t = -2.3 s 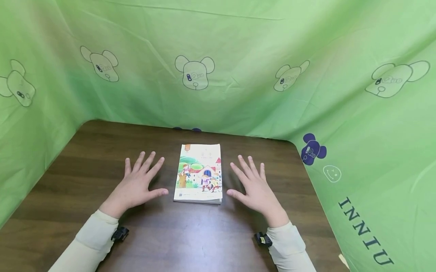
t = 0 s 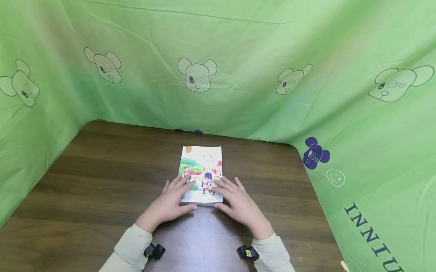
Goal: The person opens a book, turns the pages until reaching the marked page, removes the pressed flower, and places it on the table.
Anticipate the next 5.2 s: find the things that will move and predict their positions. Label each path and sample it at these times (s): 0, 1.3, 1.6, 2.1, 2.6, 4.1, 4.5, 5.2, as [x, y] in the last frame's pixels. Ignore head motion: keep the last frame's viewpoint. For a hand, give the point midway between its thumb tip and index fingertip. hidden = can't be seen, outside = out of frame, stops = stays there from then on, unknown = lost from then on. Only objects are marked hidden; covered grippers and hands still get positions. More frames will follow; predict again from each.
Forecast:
illustrated paperback book: [201, 175] [201, 175] [200, 175] [199, 176] [196, 176] [188, 178] stops
left hand: [207, 194] [206, 194] [203, 190] [198, 180] [180, 172] [192, 195] [200, 199] [201, 199]
right hand: [224, 197] [227, 188] [232, 183] [223, 199] [223, 201] [229, 201] [229, 197] [229, 194]

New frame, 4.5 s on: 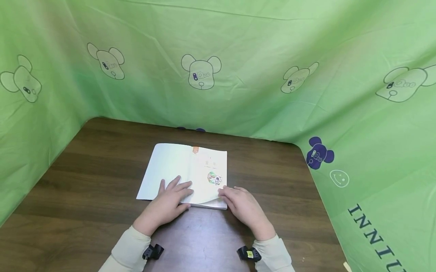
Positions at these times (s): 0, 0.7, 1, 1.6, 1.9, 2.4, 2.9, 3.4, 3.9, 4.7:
left hand: [203, 198] [204, 198] [204, 195] [190, 176] [186, 174] [193, 183] [189, 187] [191, 188] stops
right hand: [232, 196] [232, 193] [238, 187] [233, 194] [229, 198] [228, 202] [228, 202] [230, 201] [228, 197] [227, 199]

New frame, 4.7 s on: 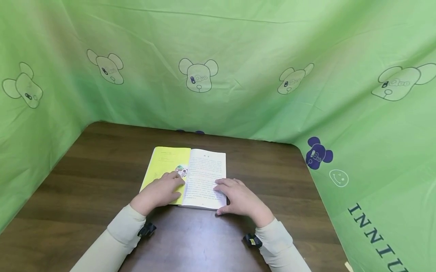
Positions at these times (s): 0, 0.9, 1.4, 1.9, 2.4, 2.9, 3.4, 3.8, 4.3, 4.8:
left hand: [193, 189] [196, 189] [203, 194] [208, 198] [210, 189] [204, 174] [201, 176] [196, 183] [193, 184] [199, 189]
right hand: [227, 200] [228, 201] [230, 201] [231, 193] [232, 182] [232, 183] [222, 198] [222, 201] [223, 197] [225, 197]

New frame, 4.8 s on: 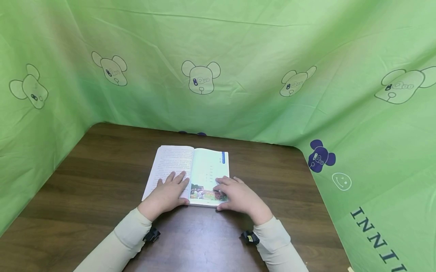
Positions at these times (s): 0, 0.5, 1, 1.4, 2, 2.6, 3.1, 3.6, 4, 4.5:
left hand: [200, 190] [205, 192] [207, 196] [209, 196] [206, 183] [198, 168] [200, 173] [199, 181] [197, 183] [203, 187]
right hand: [227, 199] [229, 200] [233, 200] [233, 188] [238, 170] [234, 177] [231, 183] [228, 190] [226, 196] [226, 197]

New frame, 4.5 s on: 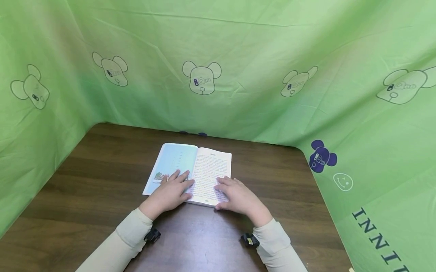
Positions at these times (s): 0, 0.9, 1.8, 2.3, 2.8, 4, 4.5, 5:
left hand: [204, 188] [207, 195] [206, 190] [203, 181] [192, 170] [199, 188] [208, 198] [208, 191]
right hand: [227, 198] [230, 194] [237, 177] [233, 188] [230, 197] [233, 197] [233, 192] [238, 182]

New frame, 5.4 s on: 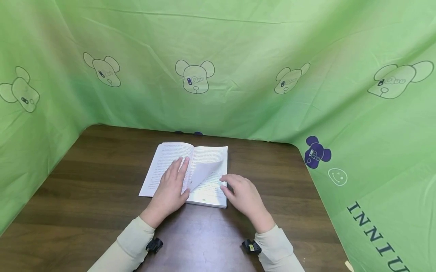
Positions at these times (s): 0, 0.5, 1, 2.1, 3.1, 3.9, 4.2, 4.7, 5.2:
left hand: [200, 174] [200, 178] [196, 184] [194, 186] [199, 195] [201, 192] [200, 185] [188, 170] [189, 172]
right hand: [233, 184] [226, 198] [226, 198] [233, 202] [229, 191] [235, 180] [237, 179] [234, 183] [233, 185]

